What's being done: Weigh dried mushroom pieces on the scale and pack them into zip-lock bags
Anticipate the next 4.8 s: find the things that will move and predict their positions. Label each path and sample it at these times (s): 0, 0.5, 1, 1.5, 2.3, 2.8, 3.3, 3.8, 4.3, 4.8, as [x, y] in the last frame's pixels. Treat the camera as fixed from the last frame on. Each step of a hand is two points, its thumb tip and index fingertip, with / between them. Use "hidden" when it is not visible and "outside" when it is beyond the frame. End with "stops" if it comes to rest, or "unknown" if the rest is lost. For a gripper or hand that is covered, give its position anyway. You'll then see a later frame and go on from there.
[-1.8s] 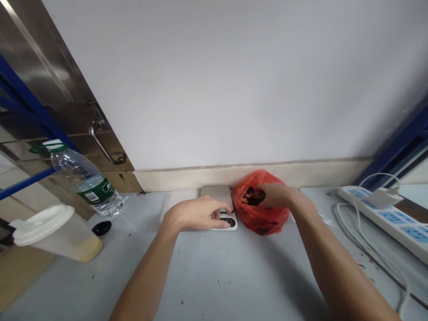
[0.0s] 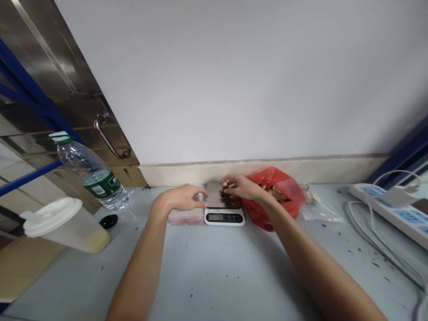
left hand: [207, 205]/[206, 202] [209, 205]/[207, 201] [198, 204]/[196, 203] [182, 210]/[186, 211] [180, 206]/[190, 208] [182, 207]/[193, 211] [184, 196]/[193, 202] [254, 199]/[258, 197] [248, 205]/[241, 195] [251, 204]/[245, 210]
right hand: [225, 191]/[218, 187] [223, 194]/[218, 194] [231, 179]/[226, 181] [237, 201]/[222, 191] [274, 194]/[268, 197] [271, 194]/[269, 193] [273, 193]/[272, 192] [261, 201]/[257, 197] [276, 192]/[263, 192] [255, 191]/[246, 193]

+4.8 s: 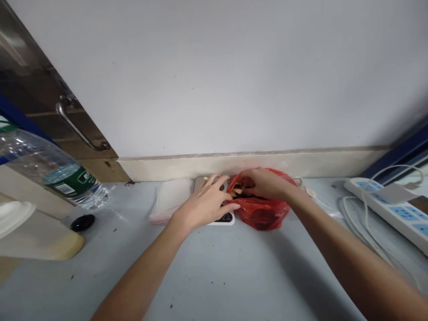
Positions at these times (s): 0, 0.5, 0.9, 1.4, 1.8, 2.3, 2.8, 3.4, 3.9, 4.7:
pale dried mushroom piece: hidden hidden hidden hidden hidden hidden [251, 183] [206, 183] [208, 184] hidden
clear zip-lock bag: [171, 200] [171, 200] [171, 200] [171, 200] [171, 200] [171, 200] [171, 200] [171, 200] [167, 194] [180, 187]
left hand: [240, 204]/[234, 210] [230, 204]/[230, 205] [231, 199]/[229, 202] [233, 205]/[231, 205] [234, 210]/[231, 190] [227, 208]/[223, 201] [215, 200]/[214, 191] [165, 206]/[176, 206] [171, 184]/[172, 181] [189, 174]/[186, 172]
right hand: [246, 187]/[236, 190] [240, 185]/[233, 189] [248, 183]/[246, 185] [261, 182]/[253, 186] [242, 188]/[237, 195] [241, 177]/[245, 184] [250, 180]/[245, 183] [213, 186]/[207, 189] [235, 185]/[229, 187] [199, 183]/[206, 193]

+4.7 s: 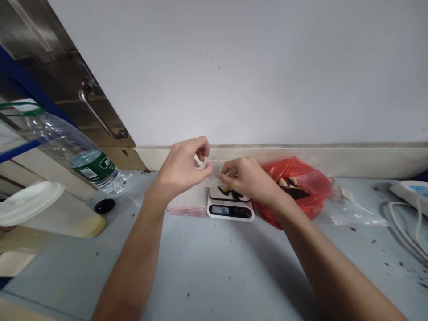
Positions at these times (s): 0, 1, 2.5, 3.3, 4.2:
bunch of dried mushroom pieces: [230, 191] [236, 175] [235, 187] [202, 192] [229, 198]
clear zip-lock bag: [205, 177] [210, 184] [203, 188] [209, 177] [232, 189]
left hand: [209, 164]/[207, 161] [218, 202]/[218, 176] [219, 199]/[218, 178] [226, 177]/[227, 152] [231, 164]/[228, 175]
right hand: [218, 174]/[226, 185] [248, 184]/[237, 179] [233, 185]/[234, 182] [226, 164]/[228, 161] [242, 171]/[249, 164]

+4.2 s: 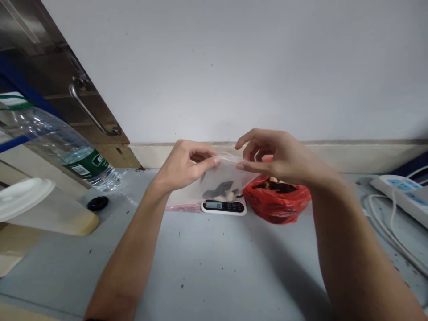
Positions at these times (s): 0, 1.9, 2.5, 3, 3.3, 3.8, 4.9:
clear zip-lock bag: [221, 181] [326, 159] [326, 170] [326, 181] stops
bunch of dried mushroom pieces: hidden hidden hidden hidden [277, 185] [287, 182] [221, 173]
left hand: [222, 159]/[220, 169] [282, 187]/[286, 182] [273, 197]/[279, 208] [289, 211]/[278, 216] [268, 195]/[260, 197] [269, 191]/[255, 196] [198, 183]/[199, 172]
right hand: [232, 165]/[239, 159] [361, 176]/[328, 150] [306, 177]/[290, 176] [268, 199]/[262, 184] [277, 195]/[266, 181] [283, 186]/[269, 182] [228, 176]/[218, 174]

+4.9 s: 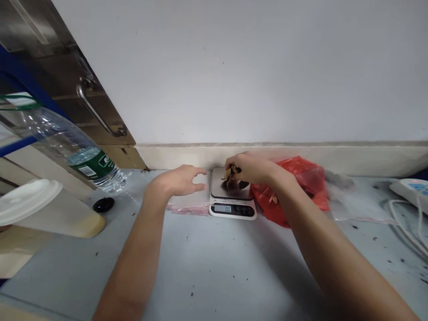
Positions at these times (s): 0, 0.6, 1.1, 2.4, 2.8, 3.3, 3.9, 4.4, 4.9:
bunch of dried mushroom pieces: [233, 176] [235, 185] [235, 185] [235, 185] [235, 185] [235, 185] [229, 180] stops
clear zip-lock bag: [190, 202] [190, 202] [190, 202] [199, 181] [217, 168] [219, 169] [205, 171] [207, 172] [210, 176]
left hand: [206, 185]/[206, 173] [228, 193]/[220, 176] [212, 193]/[209, 174] [204, 168]/[200, 160] [233, 192]/[230, 143] [232, 191]/[228, 151] [211, 187]/[208, 158] [213, 187]/[210, 161] [216, 191]/[214, 167]
right hand: [237, 178]/[226, 176] [240, 177]/[231, 166] [249, 172]/[236, 161] [228, 169]/[218, 170] [221, 164]/[233, 168] [221, 175]/[217, 166] [217, 188]/[226, 166] [216, 187]/[226, 175] [226, 194]/[221, 176]

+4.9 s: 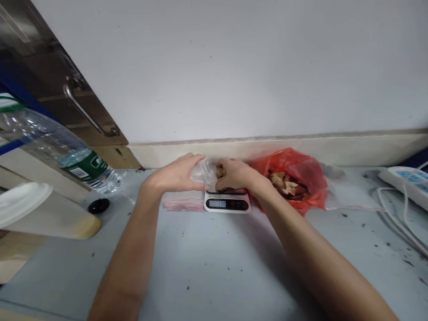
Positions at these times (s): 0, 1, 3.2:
bunch of dried mushroom pieces: [221, 173] [232, 154] [193, 190]
right hand: [220, 190]/[215, 172] [222, 168]/[219, 154] [256, 167]/[247, 169]

